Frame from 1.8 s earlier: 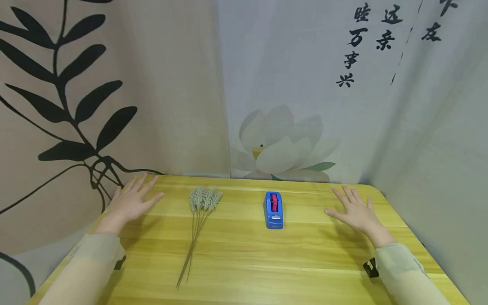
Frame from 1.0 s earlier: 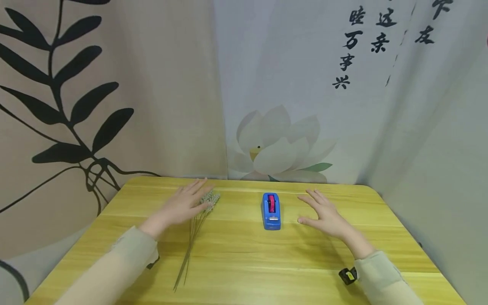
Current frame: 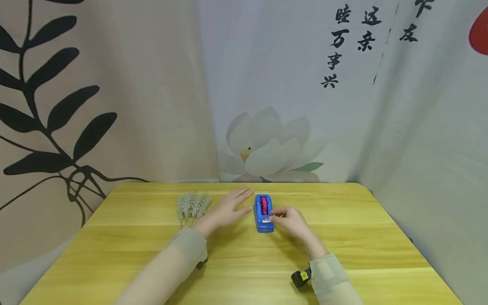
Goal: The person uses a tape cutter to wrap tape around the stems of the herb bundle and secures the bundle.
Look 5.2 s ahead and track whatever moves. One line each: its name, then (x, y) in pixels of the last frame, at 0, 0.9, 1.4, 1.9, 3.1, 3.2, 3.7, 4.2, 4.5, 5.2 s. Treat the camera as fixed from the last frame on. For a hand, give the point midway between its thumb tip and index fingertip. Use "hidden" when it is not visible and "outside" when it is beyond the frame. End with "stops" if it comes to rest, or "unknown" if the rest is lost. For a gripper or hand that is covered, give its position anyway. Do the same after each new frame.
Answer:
left hand: (249, 199) (256, 204) stops
right hand: (265, 216) (262, 219) (262, 218) (262, 218) (263, 219) (262, 220) (263, 225) (263, 228) stops

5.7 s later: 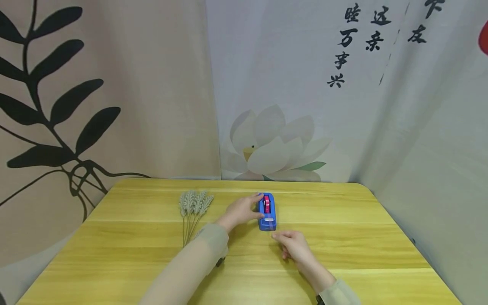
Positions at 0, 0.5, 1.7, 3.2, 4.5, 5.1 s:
strip of clear tape: (271, 227) (271, 233) (273, 242) stops
right hand: (267, 236) (267, 243) (271, 259) stops

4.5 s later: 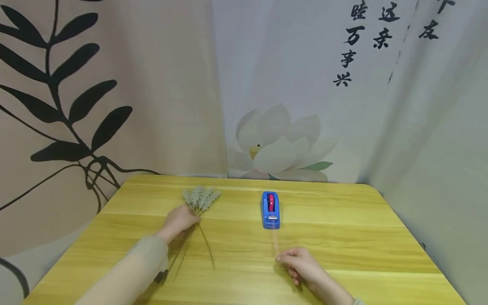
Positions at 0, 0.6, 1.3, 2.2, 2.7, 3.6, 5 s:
pale green herb bundle: (197, 213) (196, 210) (191, 204) (198, 203) (196, 202) (197, 191) (213, 184)
left hand: (192, 221) (194, 217) (188, 211) (190, 209) (192, 206) (193, 199) (204, 198)

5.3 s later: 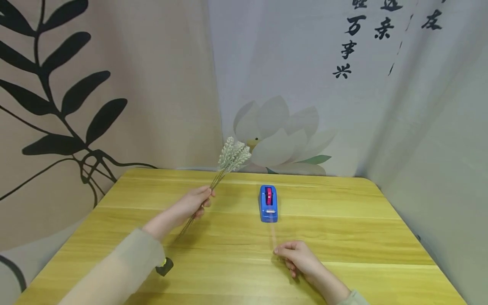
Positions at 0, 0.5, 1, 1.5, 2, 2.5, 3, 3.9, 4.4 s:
pale green herb bundle: (219, 178) (228, 183) (210, 197) (212, 245) (240, 250) (273, 237) (292, 231) (310, 228) (299, 224)
strip of clear tape: (273, 235) (273, 235) (274, 233) (275, 225) (274, 218) (275, 213) (276, 217) (275, 225) (273, 232)
left hand: (209, 194) (204, 207) (175, 218) (170, 251) (204, 249) (237, 239) (256, 236) (261, 232) (259, 229)
right hand: (269, 253) (269, 253) (272, 244) (276, 234) (274, 219) (273, 212) (274, 217) (273, 235) (270, 237)

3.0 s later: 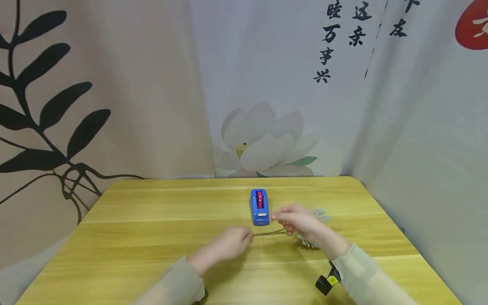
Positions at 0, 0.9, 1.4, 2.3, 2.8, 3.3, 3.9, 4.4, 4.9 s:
pale green herb bundle: (284, 231) (300, 227) (290, 224) (288, 225) (297, 234) (296, 232) (289, 227) stops
strip of clear tape: (268, 219) (266, 227) (266, 233) (266, 235) stops
right hand: (266, 219) (265, 237) (262, 239) (263, 239) (261, 240) (260, 241) (259, 241) (258, 238) (258, 236)

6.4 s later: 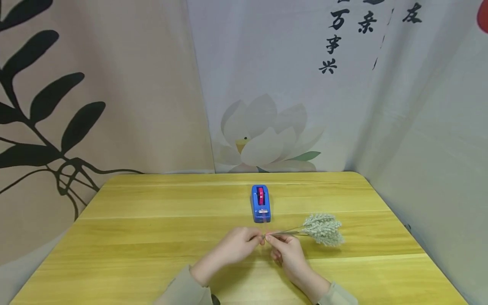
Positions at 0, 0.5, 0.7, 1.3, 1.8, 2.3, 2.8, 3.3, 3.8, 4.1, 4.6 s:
right hand: (261, 236) (261, 237) (256, 246) (275, 231) (274, 234) (272, 233) stops

